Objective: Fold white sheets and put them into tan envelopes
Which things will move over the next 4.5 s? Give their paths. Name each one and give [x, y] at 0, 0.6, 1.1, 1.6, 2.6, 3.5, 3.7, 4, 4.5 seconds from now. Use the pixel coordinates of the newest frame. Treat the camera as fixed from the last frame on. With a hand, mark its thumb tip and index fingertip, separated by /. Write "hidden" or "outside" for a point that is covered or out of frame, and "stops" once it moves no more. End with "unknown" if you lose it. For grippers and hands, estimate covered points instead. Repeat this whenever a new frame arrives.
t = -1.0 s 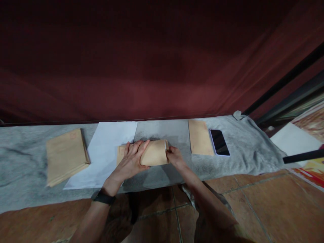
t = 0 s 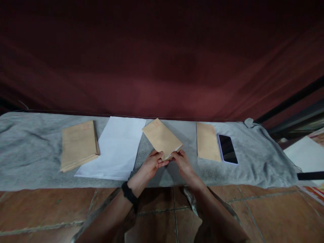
tan envelope: [162, 138] [166, 146] stops
left hand: [165, 152]/[164, 150] [161, 160]/[160, 157] [157, 161]/[156, 156] [167, 172]/[169, 157] [167, 174]/[169, 161] [164, 173]/[169, 161] [162, 163]/[168, 160] [157, 156]/[164, 156] [159, 153]/[165, 150]
right hand: [170, 153]/[169, 150] [180, 147]/[177, 147] [167, 158]/[167, 146] [167, 142]/[167, 131] [162, 156]/[160, 145] [167, 145]/[167, 135] [166, 150]/[166, 139] [166, 158]/[166, 145] [165, 173]/[163, 156]

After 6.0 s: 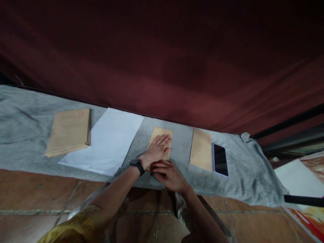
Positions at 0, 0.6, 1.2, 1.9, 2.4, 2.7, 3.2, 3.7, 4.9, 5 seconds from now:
left hand: [169, 149]/[171, 140] [162, 165]/[167, 154] [154, 178]/[164, 167] [154, 173]/[164, 169] [154, 173]/[163, 168] [153, 172]/[162, 171] [152, 174]/[160, 172] [150, 174]/[159, 170] [148, 166]/[156, 158] [147, 165]/[153, 153]
right hand: [154, 175]/[149, 175] [161, 169]/[160, 173] [167, 155]/[163, 152] [164, 143]/[168, 135] [160, 156]/[161, 144] [159, 164]/[158, 151] [159, 168]/[157, 156] [164, 144]/[167, 136] [159, 168]/[154, 157] [160, 168]/[154, 158]

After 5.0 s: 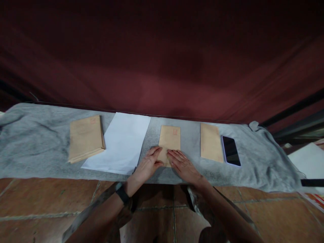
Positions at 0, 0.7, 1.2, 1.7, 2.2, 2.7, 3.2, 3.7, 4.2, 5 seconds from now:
tan envelope: [170, 145] [170, 146] [170, 146] [169, 146] [169, 145] [170, 144] [184, 139] [174, 145] [173, 146] [172, 147]
left hand: [160, 162]/[164, 150] [164, 176]/[170, 161] [165, 169]/[166, 155] [167, 177]/[169, 162] [161, 170]/[160, 156] [163, 159]/[158, 147] [171, 153]/[171, 150] [168, 162]/[163, 161] [165, 165]/[162, 163] [180, 138]/[181, 131]
right hand: [173, 164]/[166, 155] [165, 179]/[168, 163] [173, 172]/[173, 158] [168, 181]/[168, 165] [170, 179]/[173, 164] [168, 170]/[170, 157] [182, 152]/[174, 155] [169, 165]/[164, 172] [171, 165]/[170, 154] [168, 167]/[167, 155]

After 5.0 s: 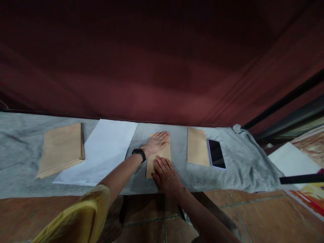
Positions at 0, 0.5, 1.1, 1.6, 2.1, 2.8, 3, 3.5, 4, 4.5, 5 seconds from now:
left hand: [167, 144]/[169, 136] [166, 153]/[170, 144] [167, 171]/[171, 161] [168, 198]/[172, 176] [166, 203]/[171, 177] [163, 192]/[168, 179] [163, 192]/[167, 180] [163, 193]/[168, 179] [160, 197]/[165, 182] [162, 202]/[161, 179] [156, 200]/[155, 176]
right hand: [154, 175]/[153, 162] [160, 167]/[156, 169] [170, 154]/[166, 156] [162, 150]/[163, 141] [161, 148]/[163, 139] [161, 169]/[158, 156] [161, 171]/[158, 158] [161, 149]/[164, 140] [155, 162]/[155, 150] [157, 173]/[157, 159] [164, 175]/[163, 161]

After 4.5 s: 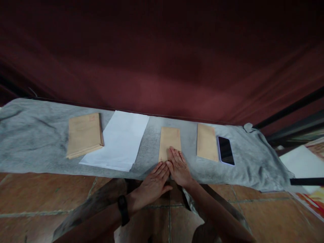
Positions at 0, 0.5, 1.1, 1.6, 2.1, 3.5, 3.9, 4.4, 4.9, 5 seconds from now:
tan envelope: [170, 146] [170, 147] [169, 147] [170, 146] [171, 147] [171, 144] [172, 140] [181, 138] [210, 136] [211, 138]
left hand: [172, 188]/[172, 169] [167, 187]/[168, 166] [167, 168]/[168, 160] [180, 151]/[179, 142] [177, 140]/[178, 133] [160, 165]/[170, 161] [155, 158]/[167, 152] [168, 160]/[178, 154] [172, 159]/[176, 155] [171, 158]/[175, 154]
right hand: [169, 163]/[168, 150] [174, 165]/[174, 153] [181, 165]/[177, 154] [180, 165]/[175, 153] [179, 166]/[175, 154] [177, 165]/[170, 156] [187, 158]/[182, 152] [184, 154]/[180, 155] [207, 151]/[210, 154] [207, 152]/[211, 155]

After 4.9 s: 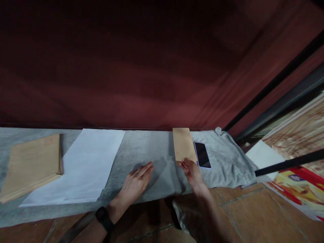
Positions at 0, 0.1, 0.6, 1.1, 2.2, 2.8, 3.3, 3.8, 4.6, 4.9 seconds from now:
white paper sheet: [86, 165] [86, 165] [86, 165] [86, 165] [86, 165] [132, 161] [142, 162] [145, 162] [143, 161] [141, 162]
left hand: [148, 175]/[154, 169] [147, 174]/[153, 169] [141, 172]/[146, 168] [110, 171]/[101, 163] [104, 171]/[105, 172] [148, 175]/[151, 170] [132, 166]/[133, 158] [136, 172]/[137, 162] [136, 174]/[134, 164] [145, 176]/[146, 162]
right hand: [184, 159]/[187, 162] [185, 161]/[188, 163] [186, 163]/[189, 164] [177, 163]/[175, 162] [175, 161]/[174, 155] [153, 161]/[149, 160] [160, 162]/[156, 161] [164, 162]/[161, 154] [164, 161]/[166, 152] [148, 164]/[149, 155]

